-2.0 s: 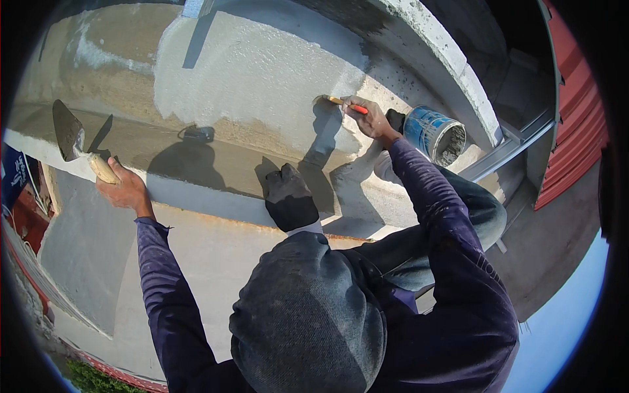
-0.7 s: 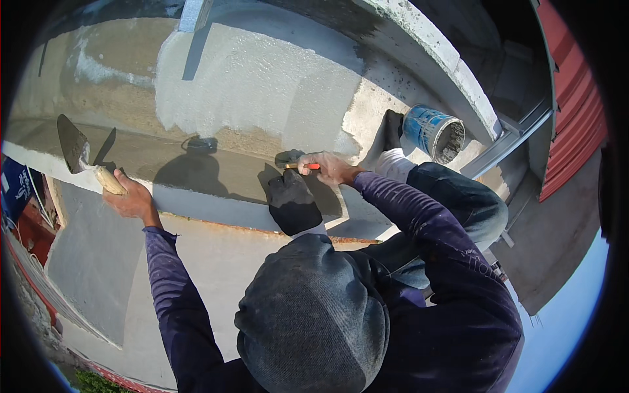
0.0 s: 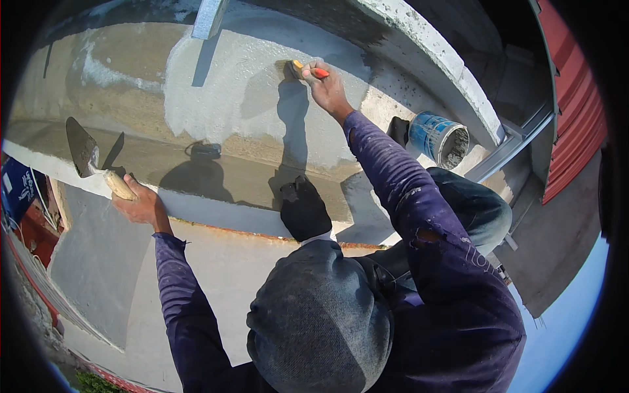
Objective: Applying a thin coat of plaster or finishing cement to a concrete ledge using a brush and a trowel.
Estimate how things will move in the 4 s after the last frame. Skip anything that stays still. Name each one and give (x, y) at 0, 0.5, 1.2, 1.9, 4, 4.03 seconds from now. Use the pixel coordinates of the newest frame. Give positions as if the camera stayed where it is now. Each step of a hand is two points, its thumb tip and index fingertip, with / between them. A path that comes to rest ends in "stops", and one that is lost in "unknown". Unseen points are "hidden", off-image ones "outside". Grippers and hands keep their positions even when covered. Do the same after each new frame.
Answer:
paintbrush with orange-tipped handle: (303, 69) (209, 105) (210, 63) (160, 100) (307, 54) (331, 60)
right hand: (304, 76)/(306, 77) (222, 103)/(225, 103) (214, 70)/(218, 69) (177, 98)/(176, 96) (305, 55)/(306, 56) (336, 56)/(337, 56)

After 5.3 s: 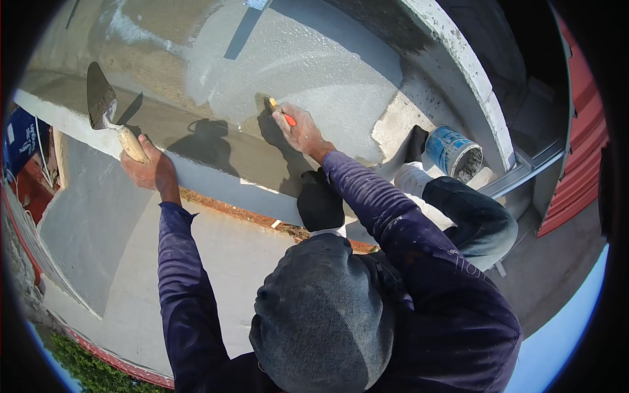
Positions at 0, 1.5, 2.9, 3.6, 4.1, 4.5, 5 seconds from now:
paintbrush with orange-tipped handle: (277, 108) (387, 121) (329, 124) (379, 124) (416, 155) (475, 214) (454, 229)
steel trowel with wooden handle: (108, 118) (103, 119) (100, 116) (101, 119) (115, 85) (407, 115) (462, 209)
left hand: (144, 134)/(129, 145) (139, 134)/(124, 148) (136, 133)/(124, 151) (135, 135)/(124, 150) (137, 129)/(116, 136) (391, 152)/(375, 131) (441, 237)/(438, 225)
right hand: (276, 114)/(281, 117) (378, 125)/(381, 127) (328, 133)/(330, 139) (377, 126)/(376, 133) (414, 152)/(414, 164) (472, 210)/(470, 217) (457, 221)/(442, 229)

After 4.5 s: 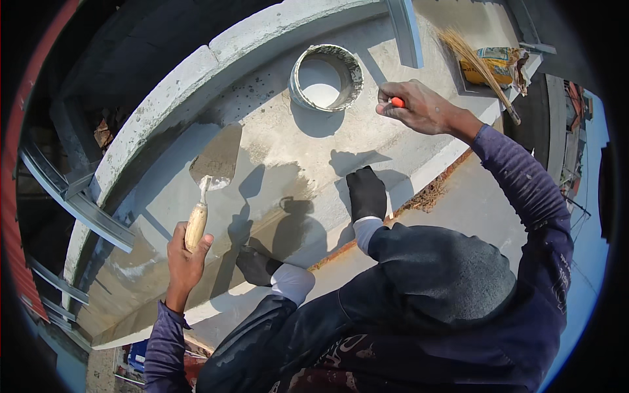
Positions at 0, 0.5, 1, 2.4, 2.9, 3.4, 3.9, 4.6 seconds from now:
paintbrush with orange-tipped handle: (394, 102) (414, 132) (470, 122) (407, 85) (361, 92) (350, 106) (356, 98) (362, 103)
steel trowel with wooden handle: (208, 181) (394, 101) (428, 107) (440, 114) stops
blue and white cement bucket: (325, 80) (325, 80) (325, 80) (363, 103) stops
left hand: (210, 236)/(198, 235) (412, 156)/(398, 148) (315, 160)/(314, 159) (347, 112)/(329, 101) (278, 188)/(275, 186) (243, 169)/(238, 168) (242, 188)/(238, 188) (255, 191)/(251, 190)
right hand: (378, 109)/(398, 109) (397, 130)/(405, 147) (436, 114)/(440, 115) (413, 84)/(403, 90) (355, 90)/(361, 91) (355, 113)/(349, 104) (364, 105)/(358, 96) (358, 106)/(368, 106)

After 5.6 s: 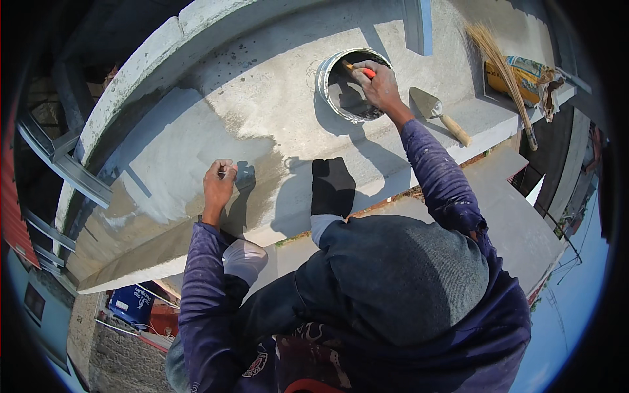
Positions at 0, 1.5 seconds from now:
paintbrush with orange-tipped handle: (355, 69) (370, 72)
left hand: (233, 167)/(231, 164) (148, 69)/(126, 56)
right hand: (354, 72)/(355, 69) (366, 73)/(371, 72)

